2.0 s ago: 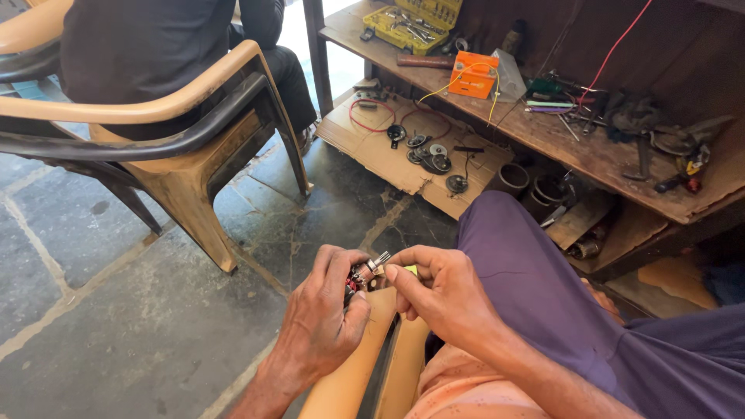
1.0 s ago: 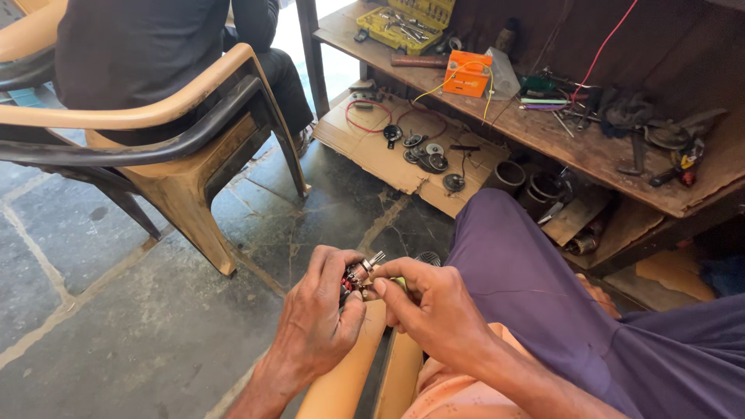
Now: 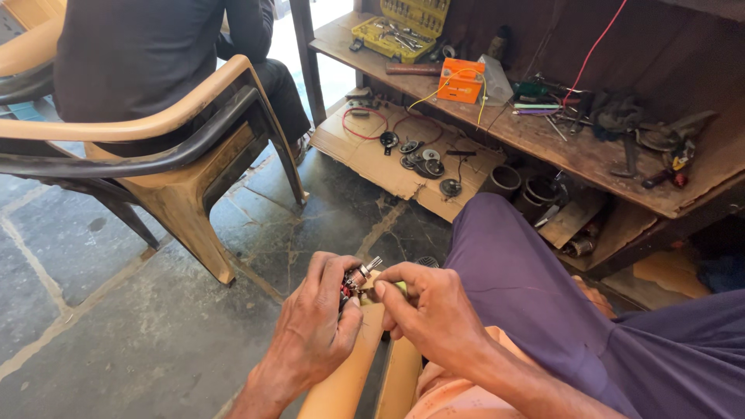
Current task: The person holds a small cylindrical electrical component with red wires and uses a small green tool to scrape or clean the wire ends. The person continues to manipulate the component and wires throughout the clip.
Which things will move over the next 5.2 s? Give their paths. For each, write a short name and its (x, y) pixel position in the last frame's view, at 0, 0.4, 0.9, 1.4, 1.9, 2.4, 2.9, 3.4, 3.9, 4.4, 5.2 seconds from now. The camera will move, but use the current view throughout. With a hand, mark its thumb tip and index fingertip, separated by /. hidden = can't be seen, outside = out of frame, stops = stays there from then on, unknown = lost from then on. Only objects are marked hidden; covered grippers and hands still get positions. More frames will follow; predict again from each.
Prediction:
motor armature with red copper windings: (354, 282) (354, 283) (354, 281) (353, 282) (353, 283) (346, 279) (334, 270) (361, 275) (357, 290) (370, 311) (327, 275)
small flat yellow-green scraper blade: (393, 289) (396, 288) (394, 287) (399, 289) (395, 287) (410, 260) (409, 254) (413, 292) (417, 331) (426, 318) (436, 301)
left hand: (351, 302)/(352, 263) (352, 303)/(354, 264) (350, 303)/(353, 265) (351, 304)/(353, 265) (350, 301)/(353, 265) (344, 295)/(347, 264) (340, 283)/(340, 242) (356, 284)/(372, 249) (378, 313)/(374, 265) (387, 326)/(388, 287) (353, 298)/(346, 275)
right hand: (379, 286)/(373, 291) (383, 286)/(378, 289) (386, 283)/(380, 288) (388, 285)/(384, 290) (386, 286)/(380, 286) (416, 256)/(408, 248) (406, 269)/(403, 245) (400, 307)/(387, 281) (409, 303)/(406, 314) (399, 308)/(398, 327) (428, 273)/(428, 284)

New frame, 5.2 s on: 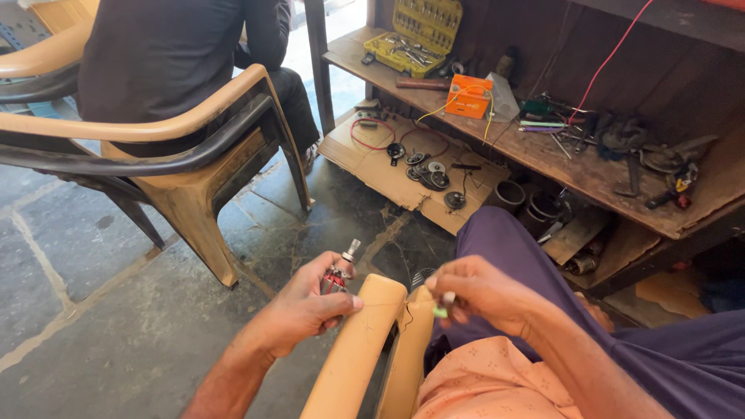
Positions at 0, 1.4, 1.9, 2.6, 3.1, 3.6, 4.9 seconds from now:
small flat yellow-green scraper blade: (440, 308) (404, 297) (397, 295) (430, 284) (410, 286) (400, 292) (381, 294)
right hand: (433, 281)/(433, 292) (385, 298)/(384, 295) (379, 296)/(378, 296) (405, 282)/(403, 283) (394, 286)/(392, 286) (382, 290)/(382, 291) (384, 299)/(385, 288)

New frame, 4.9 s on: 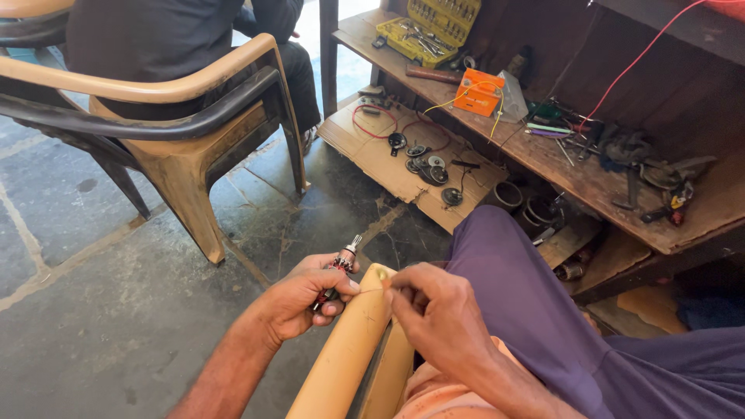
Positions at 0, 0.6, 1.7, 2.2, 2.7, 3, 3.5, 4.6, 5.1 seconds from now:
small flat yellow-green scraper blade: (385, 285) (393, 264) (390, 290) (370, 289) (383, 280) (395, 279) (390, 288) (373, 289) (380, 287)
right hand: (388, 291)/(389, 279) (395, 277)/(395, 262) (391, 293)/(392, 269) (373, 295)/(373, 269) (391, 278)/(391, 258) (393, 281)/(388, 264) (389, 287)/(389, 277) (378, 293)/(379, 287) (385, 291)/(387, 283)

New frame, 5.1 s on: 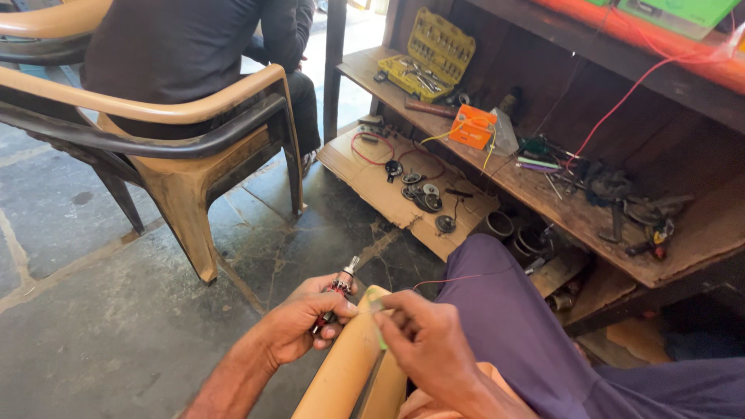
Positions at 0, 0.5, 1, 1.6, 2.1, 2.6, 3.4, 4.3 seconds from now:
motor armature with red copper windings: (338, 290) (343, 284) (351, 304) (344, 346) (335, 317) (327, 327) stops
small flat yellow-green scraper blade: (377, 314) (427, 277) (459, 296) (459, 406) (424, 374) (420, 290) (378, 325) hidden
left hand: (352, 309)/(350, 294) (363, 309)/(360, 289) (388, 329)/(370, 292) (392, 329)/(387, 302) (368, 317)/(366, 301) (345, 329)/(346, 309) stops
right hand: (382, 319)/(384, 310) (431, 286)/(431, 279) (433, 317)/(422, 294) (459, 362)/(440, 319) (424, 328)/(413, 310) (422, 292)/(409, 287) (406, 338)/(382, 324) (404, 339)/(383, 324)

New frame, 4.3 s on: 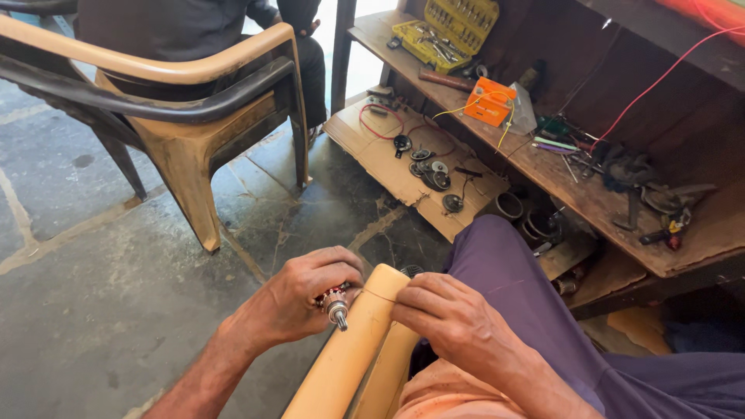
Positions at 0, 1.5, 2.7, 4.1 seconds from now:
small flat yellow-green scraper blade: hidden hidden (410, 274) (397, 302)
right hand: (413, 318)/(393, 302) (396, 310)/(376, 286) (421, 291)/(415, 274) (417, 325)/(392, 307)

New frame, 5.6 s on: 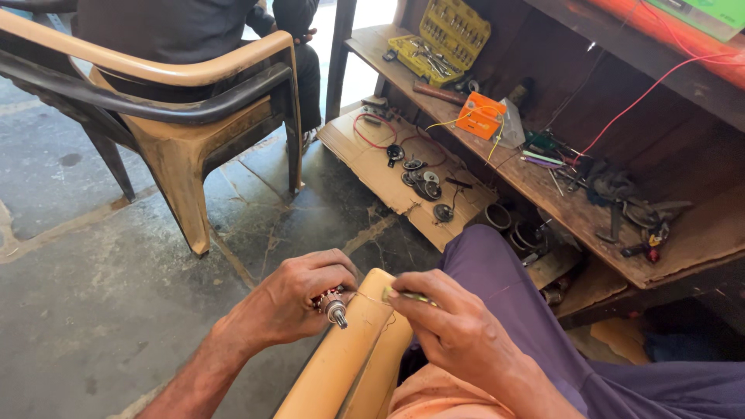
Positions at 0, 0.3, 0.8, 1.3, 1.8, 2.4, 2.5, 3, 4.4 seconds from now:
motor armature with red copper windings: (331, 301) (331, 296) (343, 252) (353, 247) stops
small flat yellow-green scraper blade: (407, 296) (413, 300) (393, 289) (382, 279) (398, 282) (388, 286) stops
left hand: (346, 304)/(349, 289) (346, 299)/(347, 286) (353, 288)/(346, 287) (355, 287)/(349, 282) stops
right hand: (410, 316)/(391, 299) (415, 316)/(396, 299) (400, 304)/(388, 287) (390, 299)/(376, 284) (403, 304)/(389, 288) (396, 310)/(378, 291) (399, 309)/(382, 290) (393, 308)/(379, 290) (391, 315)/(377, 293)

